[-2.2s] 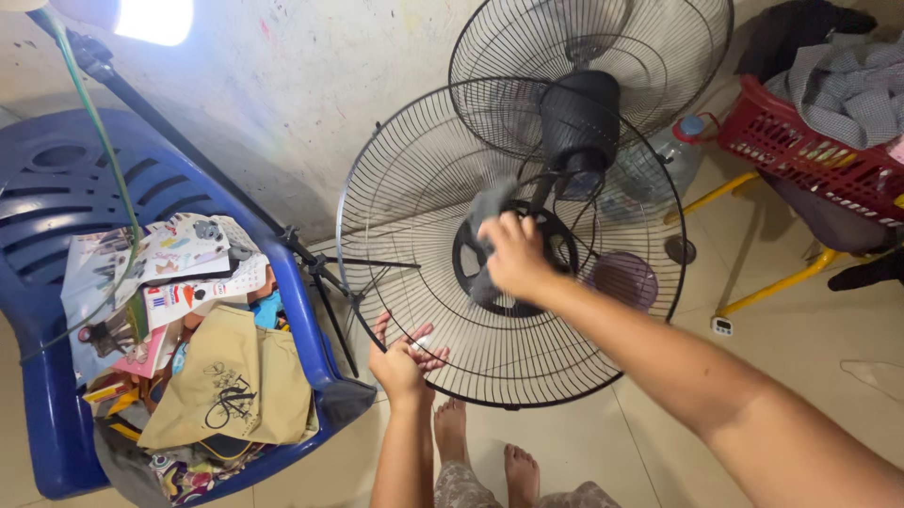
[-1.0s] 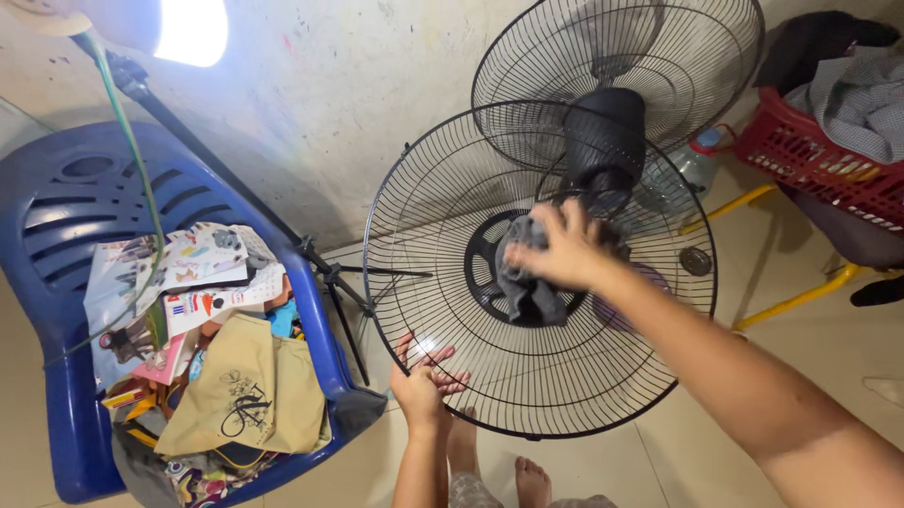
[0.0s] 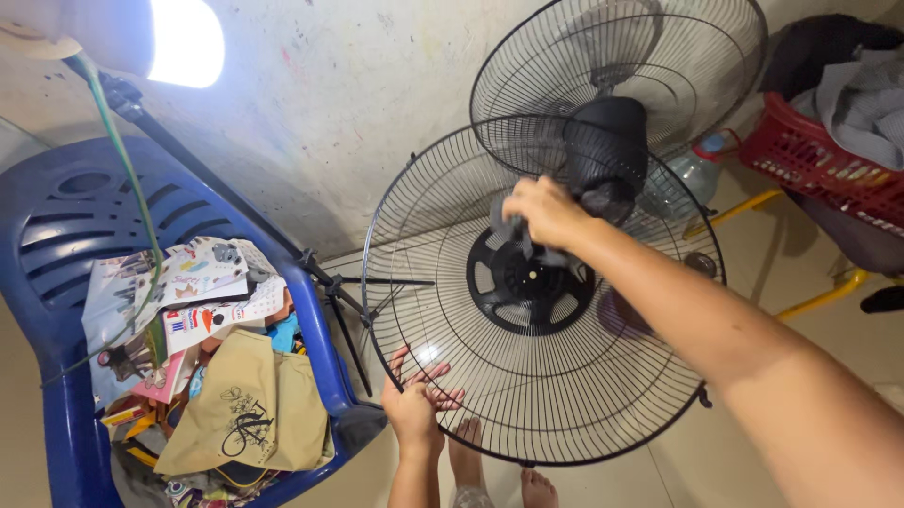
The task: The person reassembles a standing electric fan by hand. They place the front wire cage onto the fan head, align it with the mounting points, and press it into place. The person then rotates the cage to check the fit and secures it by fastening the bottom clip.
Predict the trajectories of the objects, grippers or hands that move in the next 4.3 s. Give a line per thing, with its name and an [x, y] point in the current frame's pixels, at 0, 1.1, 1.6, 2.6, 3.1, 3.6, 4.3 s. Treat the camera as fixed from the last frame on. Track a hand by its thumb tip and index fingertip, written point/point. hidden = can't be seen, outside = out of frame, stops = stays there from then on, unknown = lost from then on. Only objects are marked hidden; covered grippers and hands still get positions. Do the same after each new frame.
dark gray cloth: [520, 226] [480, 238] [582, 193] [611, 201] [596, 222] [613, 257] [405, 295]
left hand: [427, 394]/[405, 347] [430, 386]/[412, 344] [421, 383]/[404, 339] [420, 387]/[398, 345] [420, 387]/[395, 345] [424, 384]/[398, 342] [416, 356]/[402, 339]
right hand: [530, 218]/[508, 213] [481, 238]/[461, 228] [572, 207]/[566, 181] [625, 207]/[618, 183] [610, 228]/[600, 203] [629, 277]/[621, 242] [419, 283]/[406, 259]

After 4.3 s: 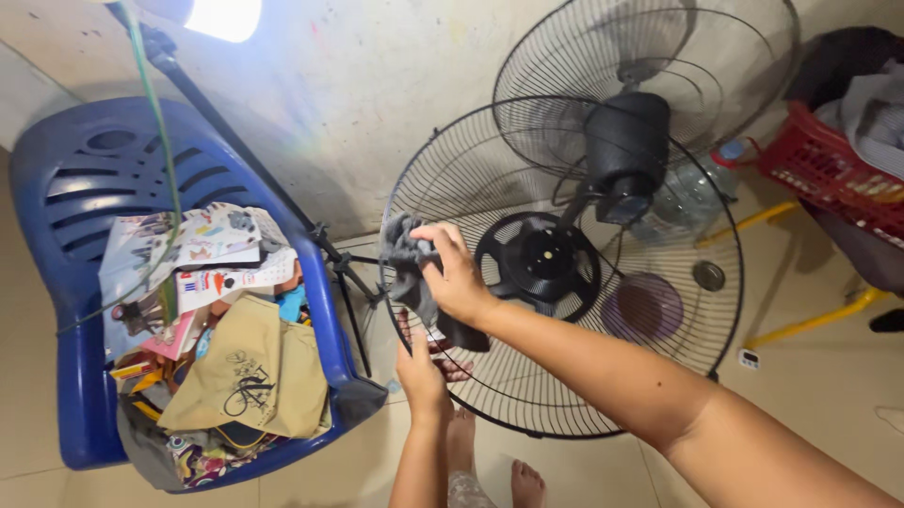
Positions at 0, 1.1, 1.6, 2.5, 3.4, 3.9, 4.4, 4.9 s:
black wire front fan cage: [559, 265] [560, 267] [549, 272] [539, 263] [544, 246] [554, 262] stops
dark gray cloth: [412, 271] [535, 127] [641, 179] [691, 281] [468, 373] [495, 394] [573, 414] [524, 339]
left hand: [418, 334]/[405, 316] [419, 333]/[399, 305] [415, 336]/[390, 308] [419, 338]/[390, 308] [422, 329]/[410, 306] [433, 345]/[415, 322] [421, 332]/[405, 312] [423, 332]/[405, 309]
right hand: [427, 261]/[417, 235] [534, 101]/[544, 77] [667, 179]/[682, 136] [716, 280]/[721, 244] [489, 395]/[469, 373] [513, 394]/[496, 383] [585, 414]/[570, 410] [547, 358]/[526, 342]

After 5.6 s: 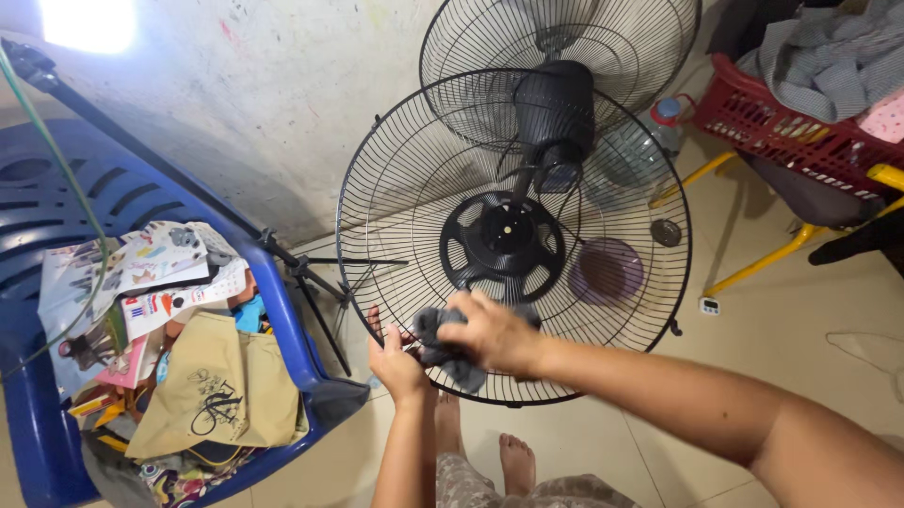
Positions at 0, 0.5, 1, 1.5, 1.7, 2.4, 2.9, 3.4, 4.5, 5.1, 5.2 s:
black wire front fan cage: [513, 236] [522, 235] [521, 233] [527, 240] [529, 241] [515, 240] [511, 247] [509, 251] [503, 251] [491, 249] [494, 247]
dark gray cloth: [452, 343] [405, 309] [430, 234] [458, 217] [386, 241] [409, 164] [514, 132] [524, 189] [506, 245] [511, 296] [536, 303]
left hand: [385, 320]/[368, 299] [400, 333]/[396, 316] [398, 326]/[383, 307] [395, 325]/[381, 306] [404, 330]/[383, 305] [386, 321]/[363, 293] [379, 323]/[359, 296] [376, 323]/[357, 296] [379, 329]/[353, 302] [378, 339]/[347, 301] [382, 327]/[350, 289]
right hand: [467, 337]/[442, 330] [422, 315]/[410, 300] [436, 240]/[429, 227] [463, 201]/[453, 196] [400, 231]/[386, 220] [443, 157]/[411, 140] [524, 118]/[506, 113] [545, 158]/[534, 157] [551, 243]/[533, 233] [536, 317]/[524, 301] [559, 302]/[547, 289]

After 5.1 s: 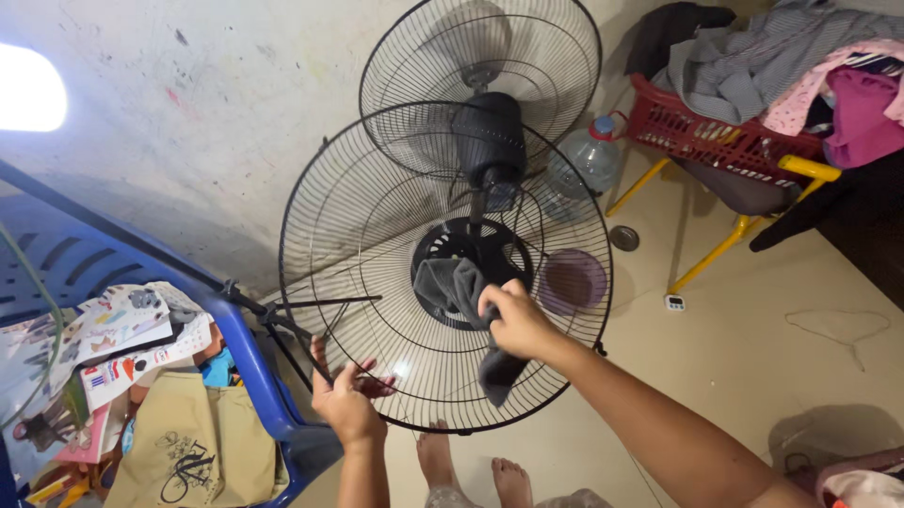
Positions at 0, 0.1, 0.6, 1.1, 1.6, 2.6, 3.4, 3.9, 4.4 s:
black wire front fan cage: [446, 265] [447, 263] [504, 309] [512, 332] [523, 319] [531, 301] [534, 268] [565, 247] [620, 207]
dark gray cloth: [473, 308] [496, 309] [606, 282] [626, 275] [601, 278] [578, 266] stops
black standing fan: [489, 138] [489, 138] [489, 138] [489, 138] [489, 138] [489, 138] [489, 138] [489, 138] [525, 125]
left hand: [349, 367]/[315, 336] [349, 355]/[314, 322] [455, 293]/[442, 262] [485, 309]/[474, 280] [489, 324]/[489, 296] [500, 308]/[501, 287] [498, 263]/[502, 241] [453, 205]/[435, 191] [563, 173]/[491, 138]
right hand: [500, 323]/[486, 310] [517, 306]/[504, 294] [632, 269]/[630, 243] [645, 261]/[662, 253] [619, 264]/[630, 259] [589, 259]/[591, 251] [572, 237]/[563, 218] [587, 190]/[581, 179] [635, 166]/[620, 157]

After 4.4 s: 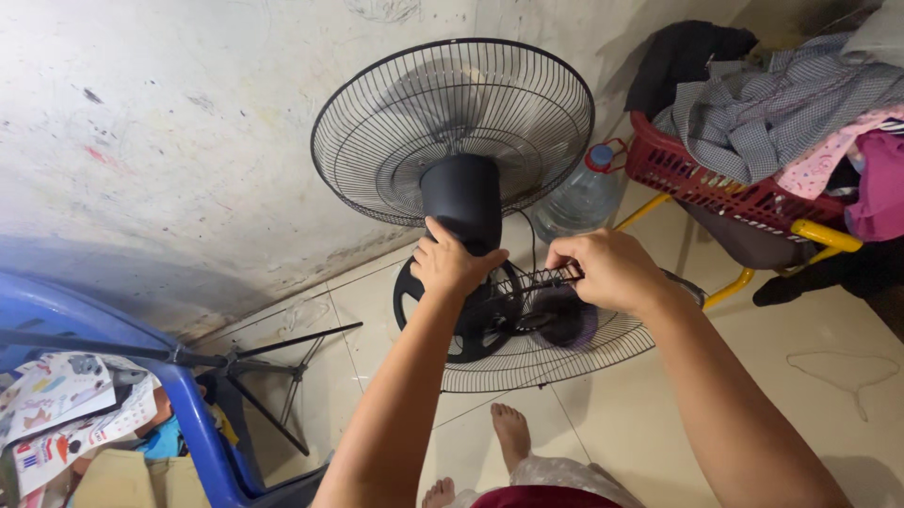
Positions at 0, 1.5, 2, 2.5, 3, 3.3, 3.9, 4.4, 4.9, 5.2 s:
black wire front fan cage: [551, 327] [530, 343] [485, 349] [409, 359] [391, 359] [382, 385] [350, 418] [354, 431] [410, 400] [423, 395]
black standing fan: [462, 198] [396, 235] [367, 238] [367, 238] [362, 237] [361, 239] [384, 238] [401, 219] [394, 215] [396, 211]
left hand: [503, 258]/[421, 216] [351, 296]/[332, 226] [443, 351]/[423, 293] [393, 311]/[385, 306] [380, 336]/[370, 330] [361, 361]/[351, 361] [332, 392]/[322, 395] [339, 402]/[330, 401] [406, 378]/[402, 358] [416, 375]/[413, 356]
right hand: [571, 278]/[553, 266] [554, 292]/[534, 285] [495, 308]/[484, 296] [426, 148]/[459, 126] [408, 164]/[428, 154] [408, 169]/[427, 163] [431, 174]/[453, 180] [438, 147]/[454, 160] [438, 269]/[406, 201] [409, 219]/[402, 198]

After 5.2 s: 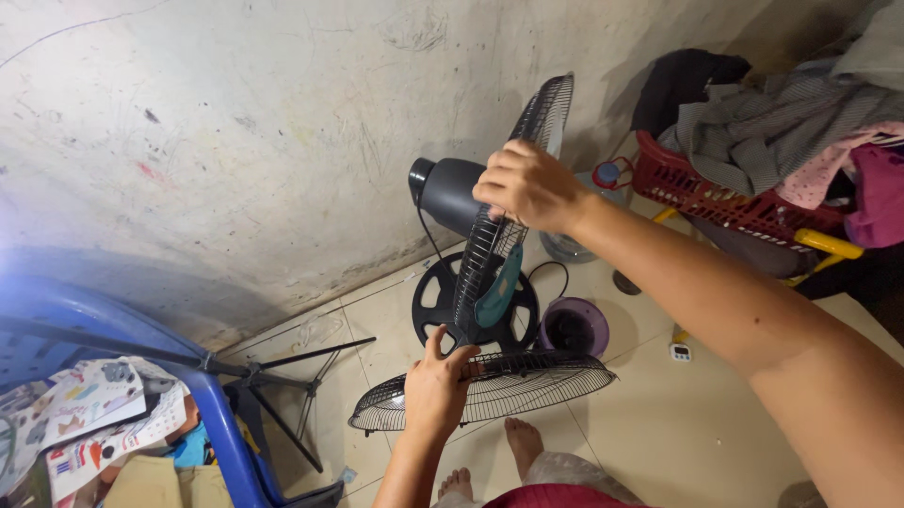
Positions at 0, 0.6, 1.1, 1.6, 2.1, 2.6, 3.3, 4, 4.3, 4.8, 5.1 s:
black wire front fan cage: [486, 388] [441, 403] [426, 407] [434, 394] [433, 393] [457, 401] [578, 411] [547, 376] [478, 336] [473, 279] [484, 238]
black standing fan: [477, 209] [433, 234] [434, 225] [449, 224] [458, 223] [457, 213] stops
left hand: [479, 369]/[475, 350] [433, 382]/[425, 371] [413, 384]/[405, 373] [417, 375]/[412, 361] [412, 367]/[407, 356] [434, 364]/[425, 347] [510, 398]/[509, 401] [387, 388]/[362, 370] [334, 344]/[335, 325] [397, 293]/[353, 255] [426, 260]/[355, 222]
right hand: [484, 217]/[480, 198] [393, 178]/[405, 176] [436, 202]/[432, 151] [506, 139]/[512, 128] [508, 139]/[516, 130] [499, 335]/[502, 329] [563, 438]/[579, 438] [629, 310]/[666, 335] [576, 259]/[615, 290] [532, 181]/[576, 214] [515, 146]/[553, 177]

